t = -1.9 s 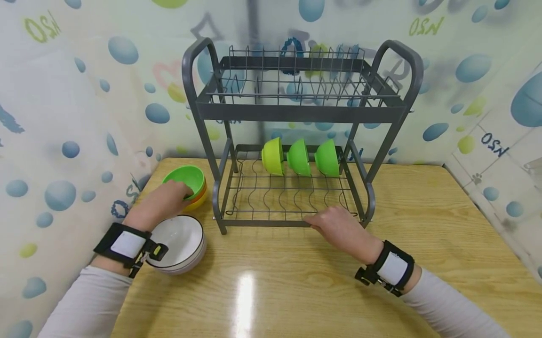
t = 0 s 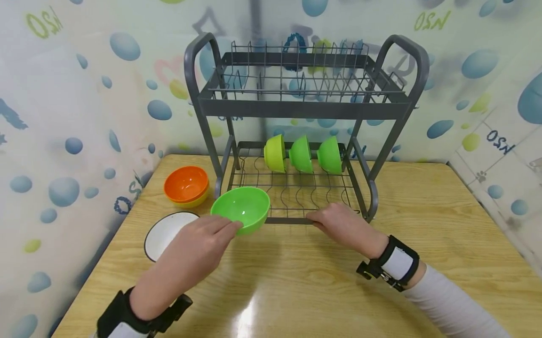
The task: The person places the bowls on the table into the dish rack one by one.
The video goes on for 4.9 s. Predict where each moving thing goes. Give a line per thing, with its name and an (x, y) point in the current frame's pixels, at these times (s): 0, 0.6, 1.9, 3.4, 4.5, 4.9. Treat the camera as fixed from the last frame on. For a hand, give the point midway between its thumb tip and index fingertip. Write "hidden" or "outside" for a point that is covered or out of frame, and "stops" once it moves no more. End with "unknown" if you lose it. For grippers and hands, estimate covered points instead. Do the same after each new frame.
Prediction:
green plastic bowl: (241, 208) (277, 221) (268, 174) (250, 141) (249, 153) (249, 153)
left hand: (229, 229) (263, 242) (262, 225) (249, 221) stops
right hand: (305, 224) (298, 226) (281, 186) (258, 136) (254, 148) (253, 148)

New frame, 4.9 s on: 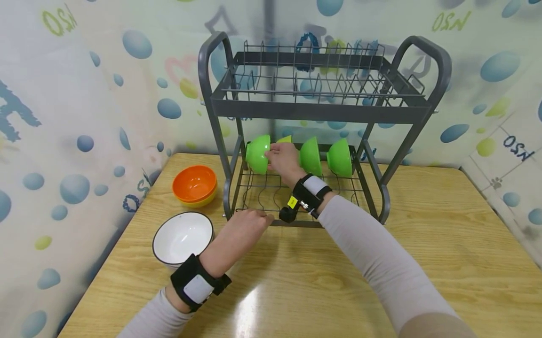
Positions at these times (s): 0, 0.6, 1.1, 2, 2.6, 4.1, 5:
left hand: (260, 225) (260, 224) (259, 224) (259, 224) (258, 223) (240, 213) (190, 215)
right hand: (262, 149) (259, 152) (255, 153) (249, 160) (267, 168) (343, 227) (342, 226)

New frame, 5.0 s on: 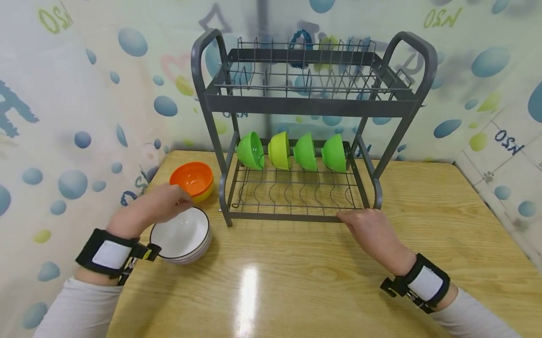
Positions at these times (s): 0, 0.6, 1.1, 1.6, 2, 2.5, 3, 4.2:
white bowl with dark rim: (180, 234) (180, 233) (186, 226) (226, 241) (252, 258) (264, 256) (296, 222) (339, 179)
left hand: (186, 210) (175, 212) (179, 207) (222, 217) (249, 231) (258, 231) (263, 216) (266, 215)
right hand: (336, 220) (336, 218) (334, 219) (296, 232) (271, 271) (287, 267) (315, 236) (347, 177)

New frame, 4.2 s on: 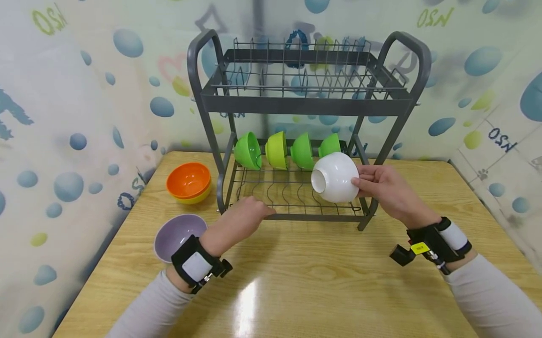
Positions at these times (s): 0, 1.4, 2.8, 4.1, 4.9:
left hand: (264, 214) (261, 215) (261, 216) (236, 223) (190, 260)
right hand: (344, 176) (350, 179) (352, 175) (317, 218) (318, 219)

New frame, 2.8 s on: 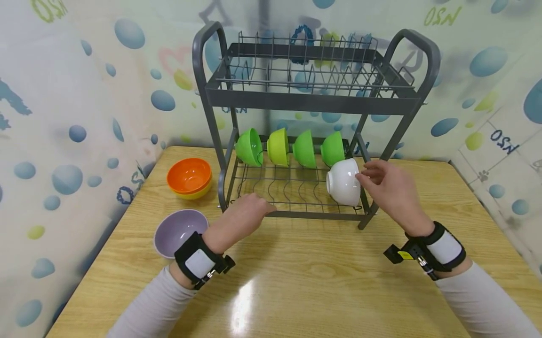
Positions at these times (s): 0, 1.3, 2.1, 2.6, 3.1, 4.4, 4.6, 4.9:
purple bowl: (180, 232) (180, 232) (180, 232) (186, 229) (200, 234) (283, 239) (283, 235) (286, 235)
left hand: (263, 213) (239, 220) (191, 257) (190, 259) (195, 261) (262, 267) stops
right hand: (355, 174) (319, 217) (320, 217) (320, 217) (320, 217) (297, 250) (296, 252) (298, 248)

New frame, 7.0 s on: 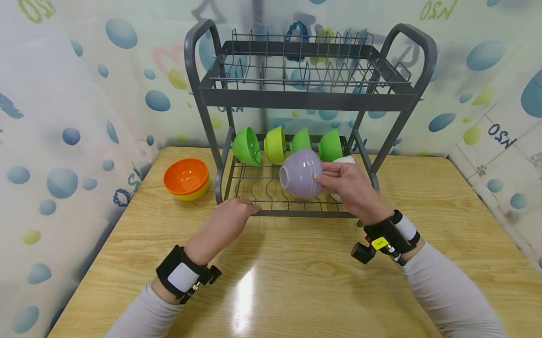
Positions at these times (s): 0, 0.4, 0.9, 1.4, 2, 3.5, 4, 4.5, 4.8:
left hand: (247, 212) (246, 212) (246, 212) (246, 211) (246, 211) (247, 211) (248, 210) (220, 186) (193, 181)
right hand: (308, 171) (309, 172) (307, 173) (309, 174) (311, 177) (327, 206) (331, 215) stops

